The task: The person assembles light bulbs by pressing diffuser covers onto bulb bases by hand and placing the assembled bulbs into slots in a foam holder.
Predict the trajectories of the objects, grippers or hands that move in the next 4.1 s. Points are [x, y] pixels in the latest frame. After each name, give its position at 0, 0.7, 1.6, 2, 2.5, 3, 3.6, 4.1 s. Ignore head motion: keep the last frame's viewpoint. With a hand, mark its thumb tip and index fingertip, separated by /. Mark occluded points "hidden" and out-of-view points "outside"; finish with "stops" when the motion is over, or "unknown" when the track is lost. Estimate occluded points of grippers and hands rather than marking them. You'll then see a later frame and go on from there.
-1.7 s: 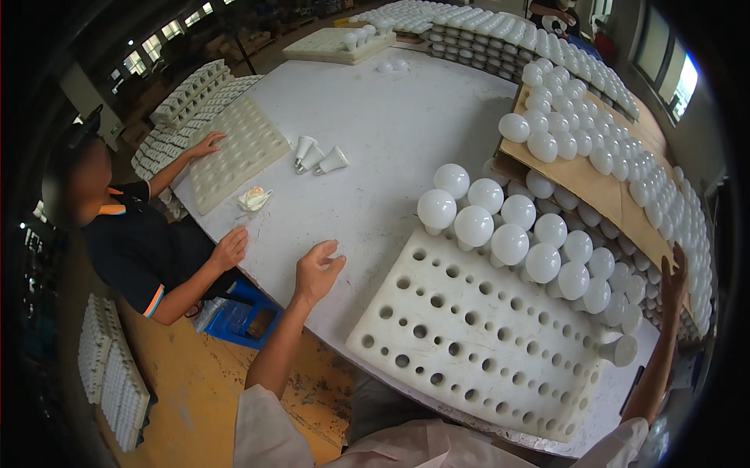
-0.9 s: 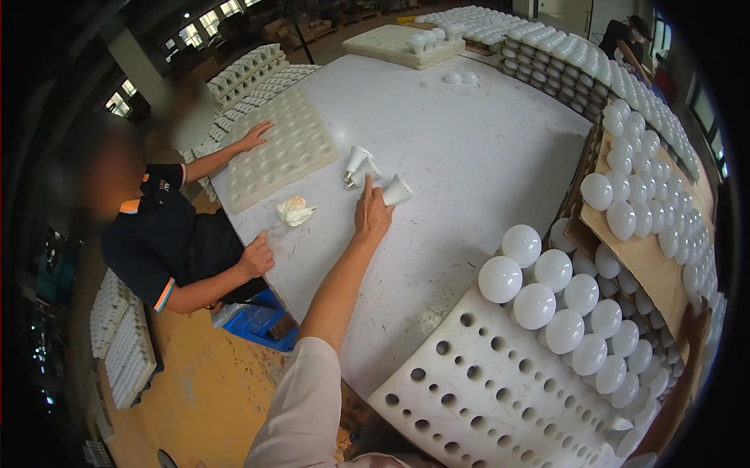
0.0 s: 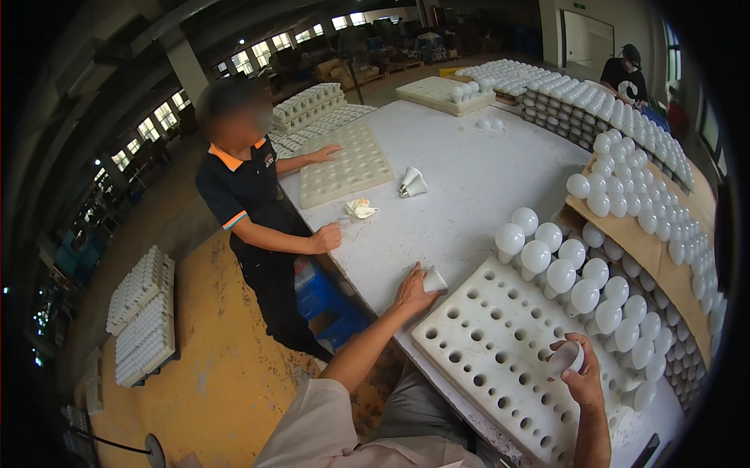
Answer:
white LED bulb base: [434, 281] [509, 337] [534, 360] [532, 361] [531, 363] [528, 368] [532, 372] [532, 373]
white dome diffuser cover: [566, 358] [553, 364] [541, 378] [541, 378] [539, 379] [530, 385] [527, 394] [527, 396]
left hand: [438, 293]/[423, 272] [488, 362]/[496, 346] [508, 389]/[513, 374] [507, 389]/[513, 372] [508, 391]/[513, 374] [505, 395]/[509, 376] [526, 400]/[505, 382] [520, 400]/[504, 385]
right hand: [565, 375]/[571, 333] [533, 389]/[555, 343] [519, 401]/[540, 357] [520, 399]/[541, 357] [518, 400]/[538, 356] [509, 402]/[530, 357] [513, 404]/[531, 363] [513, 404]/[529, 365]

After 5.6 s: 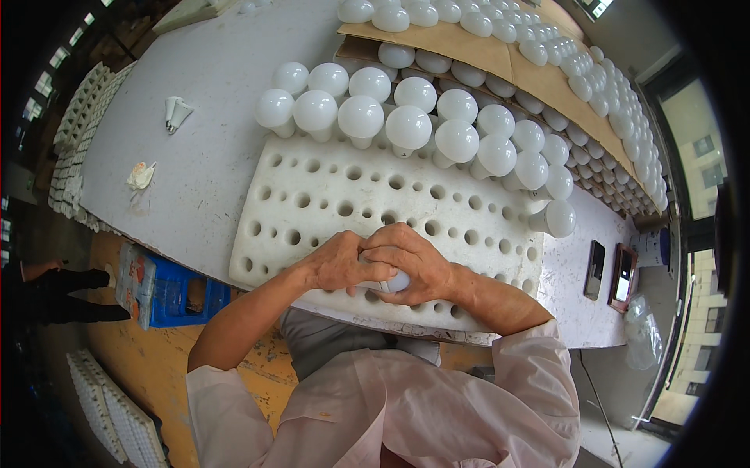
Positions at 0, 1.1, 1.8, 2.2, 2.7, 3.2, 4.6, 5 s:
white LED bulb base: [369, 278] [373, 247] [364, 237] [369, 253] [373, 250] [376, 251] [367, 256] [366, 258]
white dome diffuser cover: [396, 280] [396, 226] [386, 233] [397, 256] [401, 256] [402, 256] [393, 267] [391, 268]
left hand: [391, 275]/[376, 274] [379, 219]/[390, 232] [392, 257]/[377, 240] [390, 266]/[378, 265] [397, 271]/[381, 252] [398, 278]/[365, 266] [392, 285]/[370, 261] [388, 282]/[369, 263]
right hand: [380, 291]/[364, 255] [376, 261]/[395, 197] [387, 270]/[394, 197] [393, 287]/[379, 228] [390, 281]/[376, 237] [386, 278]/[376, 235] [382, 291]/[365, 238] [381, 292]/[363, 241]

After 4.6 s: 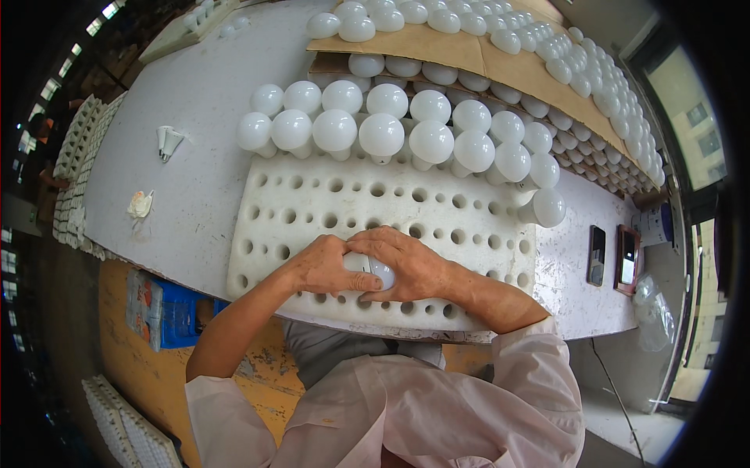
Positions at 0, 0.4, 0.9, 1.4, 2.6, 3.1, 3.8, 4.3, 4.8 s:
white LED bulb base: [355, 264] [355, 266] [360, 272] [358, 271] [350, 256] [462, 188] [509, 211] stops
white dome diffuser cover: [382, 274] [381, 275] [383, 280] [381, 275] [369, 229] [487, 174] [528, 202] stops
left hand: [380, 291]/[360, 269] [377, 289]/[361, 271] [379, 291]/[361, 275] [378, 295]/[356, 270] [339, 206]/[382, 244] [296, 227]/[308, 226] [252, 249]/[242, 231] [257, 242]/[239, 221] [256, 249]/[238, 229]
right hand: [373, 297]/[349, 248] [372, 298]/[348, 251] [371, 296]/[354, 262] [374, 295]/[357, 263] [365, 271]/[364, 200] [464, 203]/[497, 148] [537, 235]/[551, 207] [418, 457]/[421, 442] [526, 233]/[542, 188]

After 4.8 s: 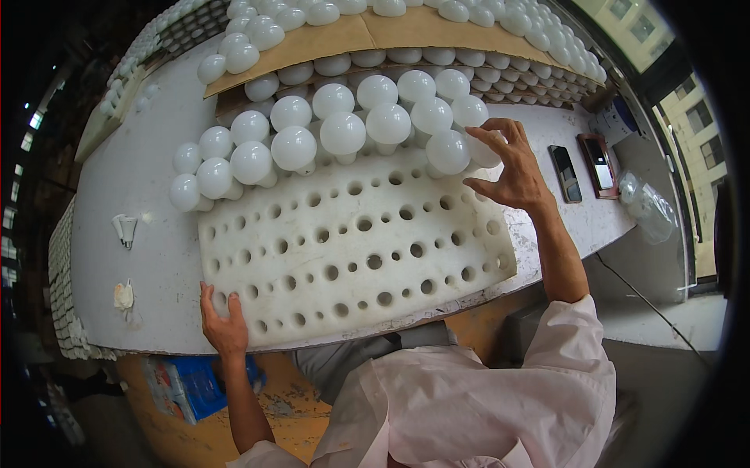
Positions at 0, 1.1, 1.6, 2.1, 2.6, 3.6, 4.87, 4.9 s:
white LED bulb base: [436, 168] [443, 203] stops
white dome diffuser cover: [448, 152] [452, 186] stops
white LED bulb base: [129, 229] [129, 229] [129, 229] [129, 229] [129, 229] [129, 229] [203, 290] [216, 289]
white dome diffuser cover: hidden hidden hidden hidden hidden [378, 9] [332, 198] [332, 208]
assembled white light bulb: [483, 147] [486, 181] [499, 179] stops
left hand: [230, 299]/[208, 288] [234, 301]/[213, 289] [227, 308]/[210, 297] [233, 325]/[232, 315] [239, 319]/[238, 309] [160, 262]/[148, 260] [213, 304]/[217, 277] [223, 306]/[229, 279]
right hand: [471, 184]/[468, 134] [477, 204]/[459, 160] [500, 197]/[500, 128] [497, 222]/[492, 208] [533, 193]/[530, 179] [375, 19]/outside [338, 236]/[317, 167] [336, 246]/[314, 177]

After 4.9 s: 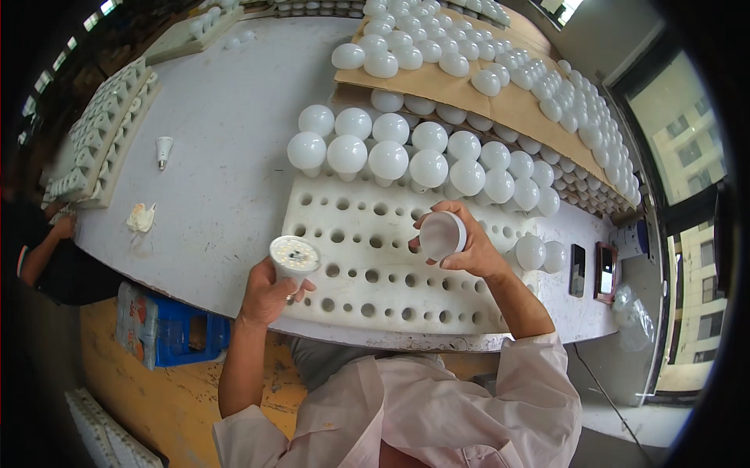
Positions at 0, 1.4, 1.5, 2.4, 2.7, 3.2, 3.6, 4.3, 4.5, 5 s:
white LED bulb base: [293, 262] [372, 286] [371, 288] [377, 302] [388, 306] [392, 305] [380, 303] stops
white dome diffuser cover: [442, 235] [404, 284] [403, 285] [408, 303] [418, 308] [421, 304] [407, 308] [407, 306] [407, 309] [405, 311]
left hand: [291, 281]/[297, 256] [382, 307]/[374, 295] [382, 306]/[374, 295] [390, 314]/[387, 293] [403, 317]/[396, 302] [410, 312]/[399, 304] [393, 317]/[382, 299] [397, 315]/[384, 304] [397, 318]/[383, 304] [394, 322]/[375, 306]
right hand: [439, 267]/[430, 203] [395, 317]/[390, 267] [395, 318]/[388, 267] [387, 320]/[379, 283] [397, 317]/[397, 297] [401, 316]/[402, 297] [387, 316]/[385, 296] [388, 319]/[383, 295] [389, 319]/[381, 296] [386, 314]/[385, 299]

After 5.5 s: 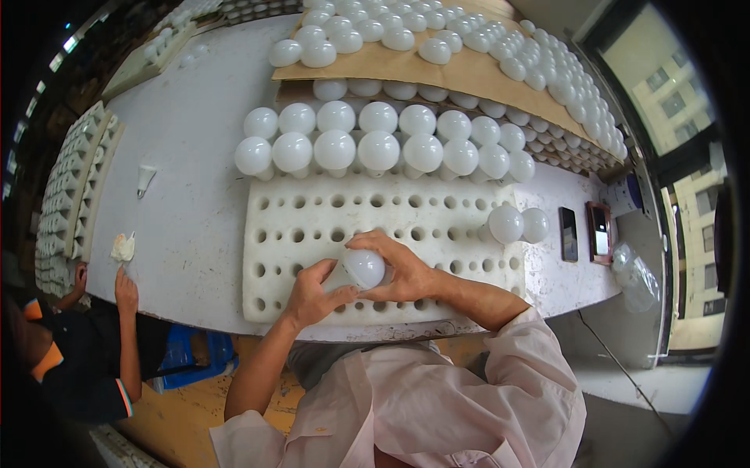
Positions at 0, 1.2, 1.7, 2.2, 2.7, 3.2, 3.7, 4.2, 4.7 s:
white LED bulb base: [355, 278] [456, 233] hidden hidden hidden hidden hidden hidden hidden
white dome diffuser cover: [366, 266] [474, 225] stops
white LED bulb base: [145, 179] [145, 179] [145, 179] [145, 179] [145, 179] [145, 179] [145, 179] [148, 176] [159, 187]
white dome diffuser cover: hidden hidden hidden hidden hidden hidden [402, 244] [421, 256] [429, 246]
left hand: [357, 290]/[348, 270] [347, 281]/[346, 272] [356, 283]/[359, 271] [355, 272]/[358, 263] [355, 266]/[354, 256] [346, 268]/[345, 260] [201, 223]/[193, 215] [156, 186]/[139, 186] [169, 192]/[160, 192]
right hand: [367, 298]/[353, 247] [440, 102]/[437, 62] [415, 55]/[421, 31] [425, 68]/[432, 47] [429, 75]/[441, 47] [429, 68]/[438, 39] [395, 254]/[376, 232] [429, 278]/[416, 236] [428, 267]/[432, 223]

